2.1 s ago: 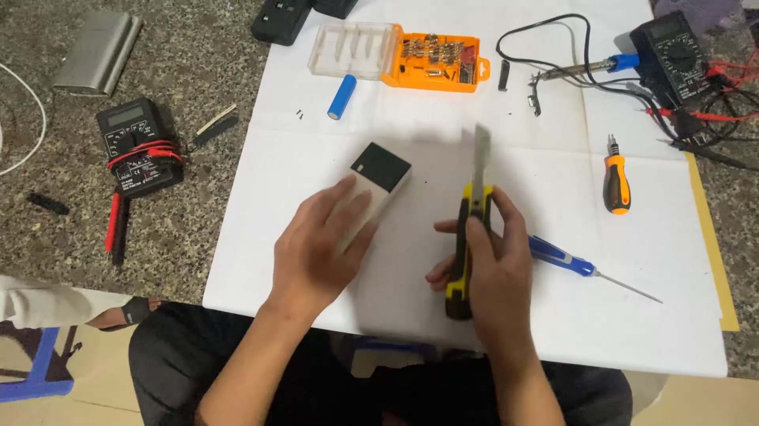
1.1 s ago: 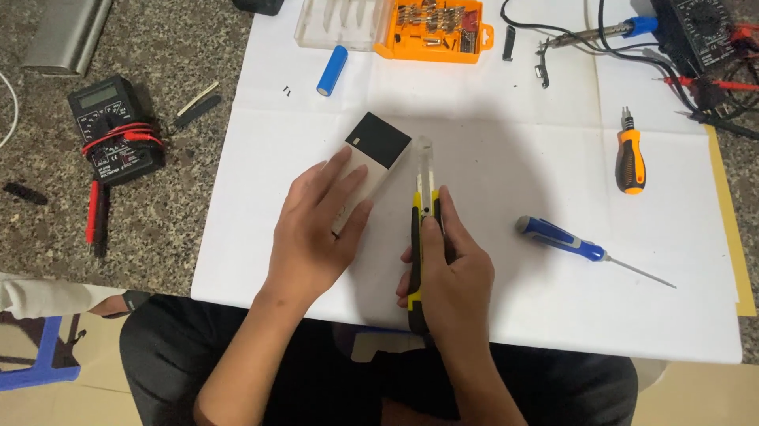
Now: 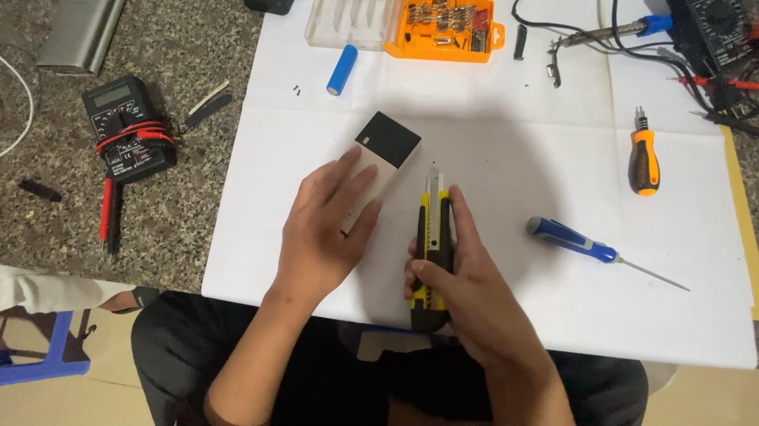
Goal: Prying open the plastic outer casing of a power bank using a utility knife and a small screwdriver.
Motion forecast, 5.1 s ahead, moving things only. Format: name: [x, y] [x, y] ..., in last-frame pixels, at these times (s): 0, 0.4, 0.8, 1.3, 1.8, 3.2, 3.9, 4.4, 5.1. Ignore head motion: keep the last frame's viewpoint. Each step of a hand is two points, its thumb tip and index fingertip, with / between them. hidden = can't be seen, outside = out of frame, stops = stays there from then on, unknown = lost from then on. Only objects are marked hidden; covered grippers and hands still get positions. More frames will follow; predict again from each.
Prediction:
white power bank with black panel: [371, 172] [373, 169] [374, 168] [375, 168] [373, 167] [372, 167] [372, 167] [371, 168] [405, 211]
yellow and black utility knife: [432, 246] [436, 225] [433, 220] [433, 221] [428, 226] [415, 243] [421, 220] [450, 245] [490, 238]
left hand: [374, 205]/[371, 171] [376, 200]/[373, 168] [377, 201]/[374, 169] [376, 200]/[373, 169] [375, 200]/[374, 168] [376, 200]/[373, 170] [376, 200]/[373, 168] [382, 205]/[373, 168] [396, 244]/[420, 175]
right hand: [413, 264]/[456, 186] [435, 203]/[457, 161] [432, 199]/[452, 157] [430, 198]/[453, 158] [425, 207]/[442, 160] [410, 223]/[427, 178] [419, 198]/[444, 156] [446, 224]/[473, 184] [500, 223]/[507, 181]

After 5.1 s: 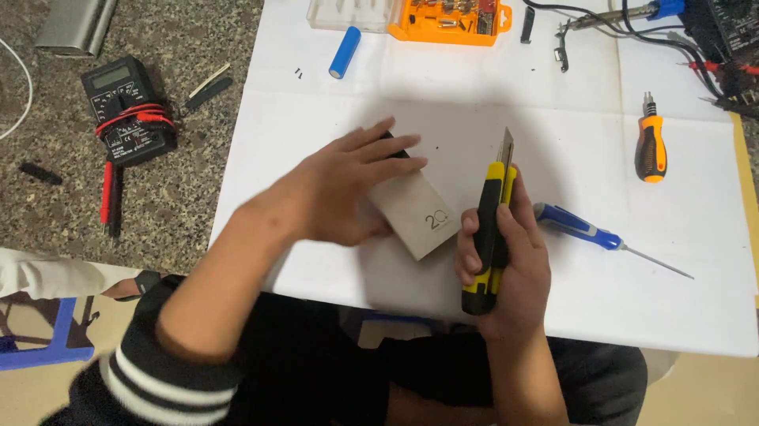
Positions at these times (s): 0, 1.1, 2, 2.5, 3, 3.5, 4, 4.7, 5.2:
white power bank with black panel: [406, 198] [402, 145] [396, 144] [395, 144] [397, 144] stops
yellow and black utility knife: [491, 225] [433, 200] [426, 182] [416, 172] [410, 167] [413, 170] [413, 173] [424, 180] [439, 195]
left hand: [396, 231]/[421, 161] [389, 211]/[356, 153] [386, 208]/[353, 153] [382, 210]/[351, 153] [384, 209]/[352, 152] stops
right hand: [501, 209]/[509, 168] [434, 218]/[423, 167] [429, 199]/[403, 159] [421, 189]/[395, 147] [407, 179]/[389, 144] [415, 184]/[390, 145] [415, 184]/[392, 148] [425, 192]/[401, 153] [445, 210]/[417, 167]

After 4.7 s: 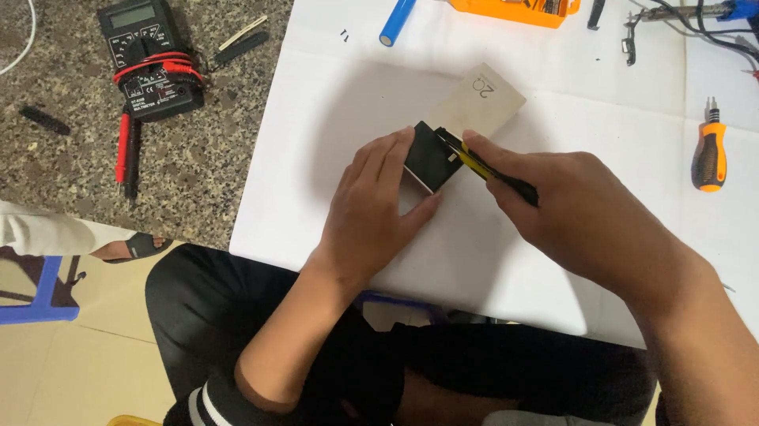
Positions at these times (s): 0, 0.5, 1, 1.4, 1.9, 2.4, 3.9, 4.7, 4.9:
yellow and black utility knife: [489, 169] [503, 187] [508, 195] [513, 200] [519, 206] [515, 213] [482, 258] stops
right hand: [492, 183]/[463, 137] [509, 204]/[481, 154] [515, 211]/[485, 162] [523, 216]/[493, 166] [527, 225]/[497, 173] [524, 243]/[500, 184] [479, 242]/[499, 193] stops

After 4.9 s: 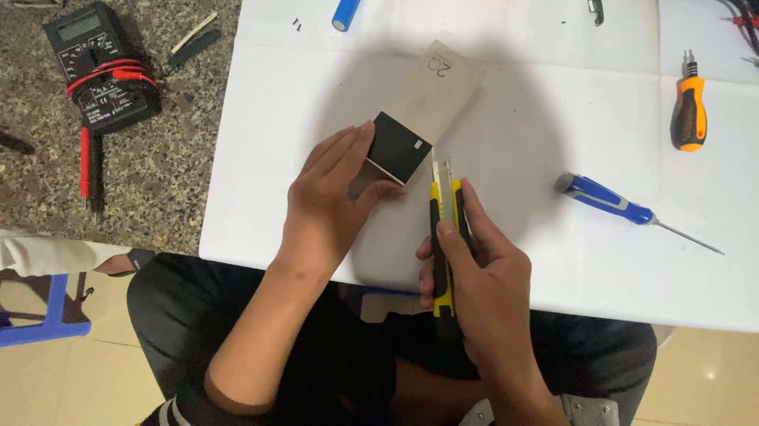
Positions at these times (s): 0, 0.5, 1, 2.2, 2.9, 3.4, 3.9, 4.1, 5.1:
yellow and black utility knife: [447, 244] [447, 245] [439, 252] [441, 284] [483, 274] [532, 218] [526, 187] [526, 187] [511, 141]
left hand: [395, 182]/[371, 130] [395, 182]/[372, 130] [388, 180]/[372, 131] [378, 176]/[369, 131] [389, 183]/[369, 131] stops
right hand: [441, 226]/[464, 175] [441, 226]/[463, 175] [431, 234]/[454, 184] [433, 261]/[432, 210] [478, 253]/[491, 198] [541, 194]/[531, 165] [524, 187]/[544, 132] [508, 208]/[543, 130] [511, 160]/[518, 108]

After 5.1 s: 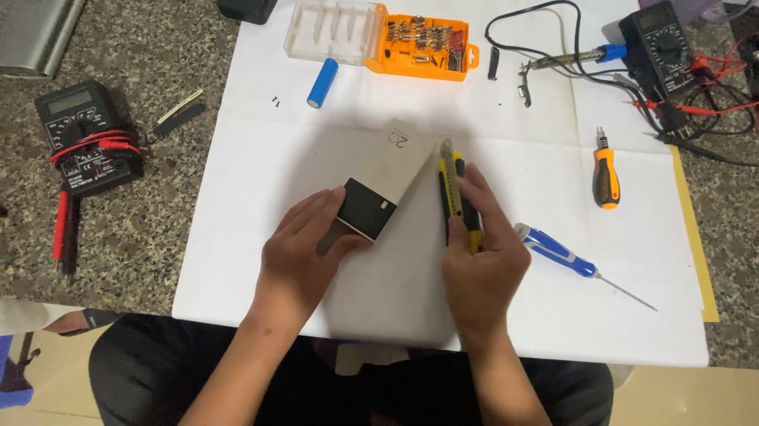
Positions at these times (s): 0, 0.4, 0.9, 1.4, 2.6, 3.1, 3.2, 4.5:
yellow and black utility knife: [459, 207] [468, 215] [486, 214] stops
blue-handled screwdriver: [575, 263] [575, 263] [566, 261] [549, 235] stops
orange and black bit screwdriver: [605, 173] [605, 173] [605, 173] [605, 173] [407, 255] [403, 260] stops
left hand: [360, 238]/[342, 194] [360, 238]/[342, 194] [376, 246]/[337, 190] [359, 235]/[328, 185] stops
right hand: [460, 223]/[461, 181] [465, 244]/[462, 194] [532, 251]/[542, 235] [587, 253]/[599, 270] [410, 258]/[407, 242] [403, 260]/[403, 243] [403, 261]/[403, 243] [401, 261]/[397, 240]

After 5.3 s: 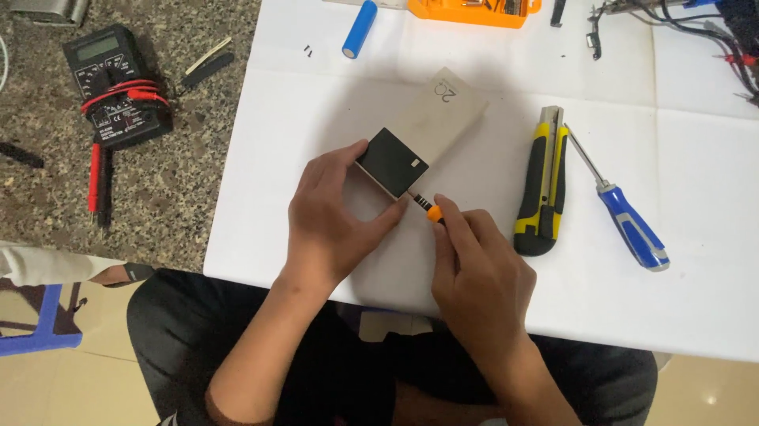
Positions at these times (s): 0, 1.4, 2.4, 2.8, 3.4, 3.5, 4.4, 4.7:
white power bank with black panel: [420, 133] [419, 132] [410, 131] stops
blue-handled screwdriver: [618, 206] [618, 206] [618, 206] [618, 206] [619, 193] [615, 197] [446, 180] [443, 183]
orange and black bit screwdriver: [441, 220] [460, 205] [520, 227] [700, 143] [648, 179] stops
left hand: [401, 200]/[361, 145] [414, 191]/[372, 139] [406, 185]/[364, 130] [409, 184]/[356, 127] [404, 180]/[353, 129] stops
right hand: [445, 224]/[442, 197] [449, 200]/[453, 189] [491, 236]/[494, 215] [674, 160]/[681, 148] [623, 209]/[626, 179] [616, 207]/[621, 181] [416, 175]/[418, 180] [416, 176]/[418, 182]

